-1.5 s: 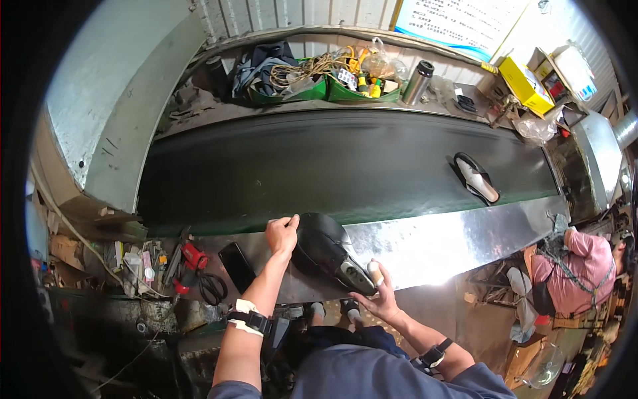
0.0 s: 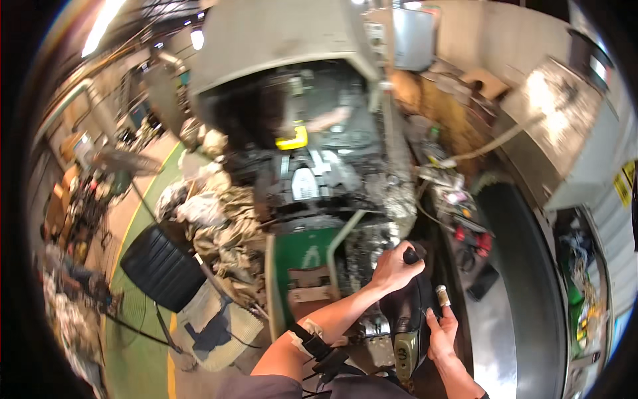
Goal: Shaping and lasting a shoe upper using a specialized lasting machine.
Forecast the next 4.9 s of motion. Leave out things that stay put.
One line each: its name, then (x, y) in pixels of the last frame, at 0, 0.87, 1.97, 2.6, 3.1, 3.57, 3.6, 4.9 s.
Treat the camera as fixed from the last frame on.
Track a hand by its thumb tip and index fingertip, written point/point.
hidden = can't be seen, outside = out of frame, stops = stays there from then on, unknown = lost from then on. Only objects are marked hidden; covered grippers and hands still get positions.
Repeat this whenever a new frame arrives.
black leather shoe upper: (407, 289) (311, 224) (316, 202) stops
green shoe last: (405, 351) (332, 274) (325, 251) (326, 255) (332, 253) (331, 256) (330, 256) (329, 247)
left hand: (425, 261)/(413, 254) (275, 225)/(288, 228) (293, 216)/(302, 219) (294, 215)/(303, 216) (282, 227)/(290, 228) (298, 217)/(310, 220) (297, 217)/(310, 221) (296, 208)/(310, 206)
right hand: (429, 313)/(438, 297) (331, 237)/(334, 230) (331, 209)/(343, 203) (336, 205)/(342, 214) (341, 210)/(339, 211) (335, 211)/(339, 208) (334, 211)/(339, 207) (347, 202)/(336, 204)

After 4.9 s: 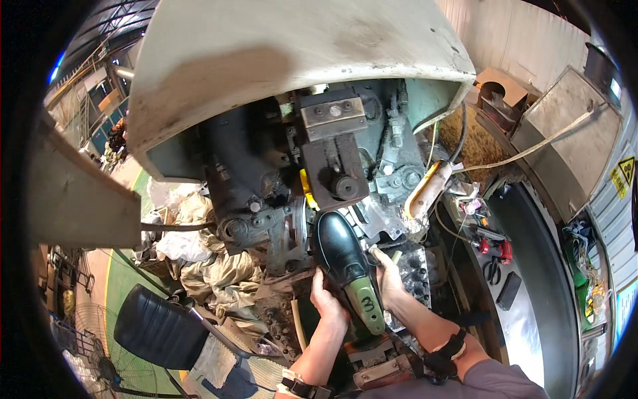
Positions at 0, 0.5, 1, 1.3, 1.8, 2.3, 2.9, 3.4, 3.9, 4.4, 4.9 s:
black leather shoe upper: (340, 247) (353, 234) (352, 225) (353, 234) (349, 240) (341, 247) (326, 251) (329, 254) (338, 253) (341, 260) (339, 294)
green shoe last: (365, 302) (386, 278) (389, 257) (384, 258) (370, 264) (356, 272) (337, 282) (336, 286) (345, 284) (353, 289) (373, 287)
left hand: (318, 268)/(332, 260) (299, 305)/(297, 302) (397, 292)/(349, 265) (395, 294)/(348, 267) (387, 293)/(344, 266) (379, 297)/(335, 270) (366, 298)/(317, 273) (365, 302)/(319, 272) (355, 297)/(326, 270) (290, 344)/(286, 333) (302, 329)/(296, 313)
right hand: (378, 249)/(362, 250) (405, 281)/(404, 268) (409, 288)/(410, 282) (406, 282)/(412, 282) (398, 289)/(405, 284) (392, 293)/(399, 289) (390, 291)/(391, 288) (390, 291)/(391, 285) (393, 288)/(395, 281) (351, 333)/(373, 285) (363, 330)/(377, 290)

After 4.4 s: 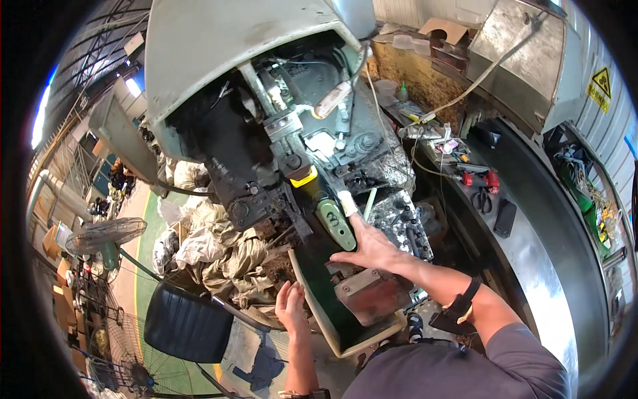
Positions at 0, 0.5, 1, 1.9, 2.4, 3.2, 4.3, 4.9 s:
black leather shoe upper: (319, 198) (319, 224) (381, 269) (579, 305) (587, 328) stops
green shoe last: (335, 222) (346, 213) (433, 325) (577, 312) (587, 330) stops
black leather shoe upper: hidden hidden hidden (507, 140) (507, 140) (542, 212) (576, 265) (531, 264)
green shoe last: hidden hidden hidden hidden hidden hidden (540, 215) (534, 291)
left hand: (292, 290)/(289, 282) (294, 264)/(290, 253) (376, 261)/(366, 231) (482, 280)/(476, 271) (517, 204)/(512, 197) (510, 151)/(507, 148) (530, 234)/(542, 226) (539, 237)/(535, 242)
right hand: (336, 259)/(350, 215) (341, 248)/(352, 215) (420, 336)/(438, 297) (589, 313)/(585, 315) (543, 297)/(547, 288) (551, 230)/(546, 239) (563, 306)/(559, 297) (522, 307)/(531, 297)

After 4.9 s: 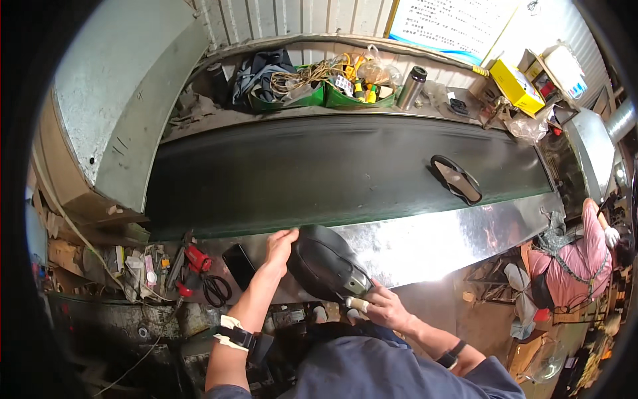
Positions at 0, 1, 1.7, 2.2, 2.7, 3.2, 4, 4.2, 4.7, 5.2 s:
black leather shoe upper: (321, 261) (339, 271) (263, 385) outside outside stops
green shoe last: (356, 281) (372, 296) outside outside outside stops
left hand: (296, 228)/(299, 232) (325, 247)/(308, 251) (219, 372)/(216, 371) outside outside outside outside outside outside outside
right hand: (364, 309)/(359, 299) (372, 315)/(370, 279) (271, 366)/(256, 349) outside outside outside outside outside (221, 349)/(214, 335) (236, 322)/(227, 300)

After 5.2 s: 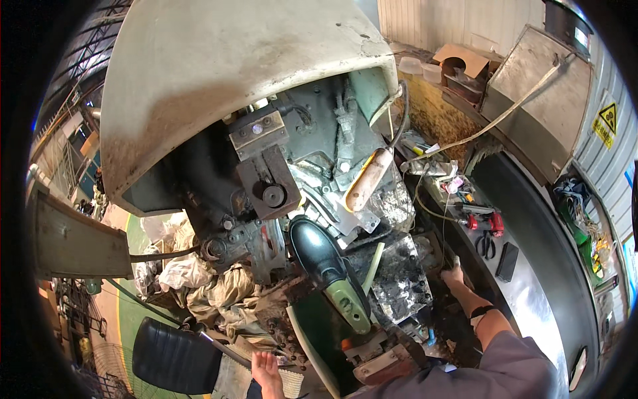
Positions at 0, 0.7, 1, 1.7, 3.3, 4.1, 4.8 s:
black leather shoe upper: (317, 251) (317, 251) (317, 251) (315, 262) (319, 264) (318, 258) (321, 266)
green shoe last: (348, 304) (348, 304) (348, 304) (336, 296) (337, 291) (332, 284) (353, 260)
left hand: (255, 354)/(262, 355) (300, 358)/(298, 356) (278, 334)/(273, 328) (354, 295)/(305, 276) (359, 299)/(335, 277) (382, 313)/(381, 310) (386, 319)/(385, 314)
right hand: (439, 272)/(451, 257) (438, 281)/(444, 271) (411, 256)/(413, 239) (384, 283)/(380, 273) (388, 278)/(382, 267) (372, 328)/(356, 297) (363, 314)/(370, 275)

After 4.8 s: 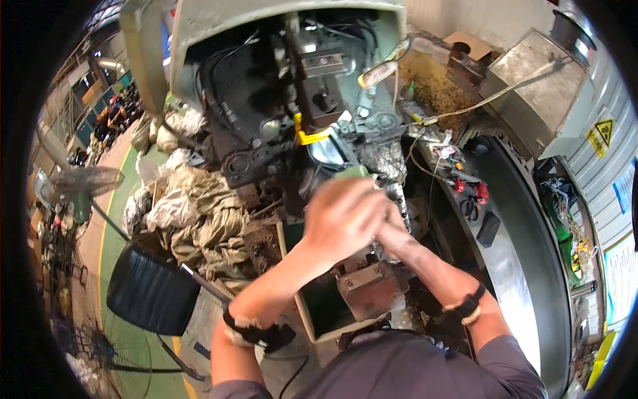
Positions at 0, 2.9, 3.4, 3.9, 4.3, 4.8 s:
black leather shoe upper: (321, 182) (561, 355) stops
green shoe last: (352, 176) (561, 356) stops
black leather shoe upper: hidden hidden hidden hidden (494, 158) (511, 226)
right hand: (355, 221)/(364, 193) (500, 303)/(509, 301) (508, 303)/(516, 303) (507, 292)/(516, 289) (524, 262)/(527, 263) (523, 240)/(515, 251)

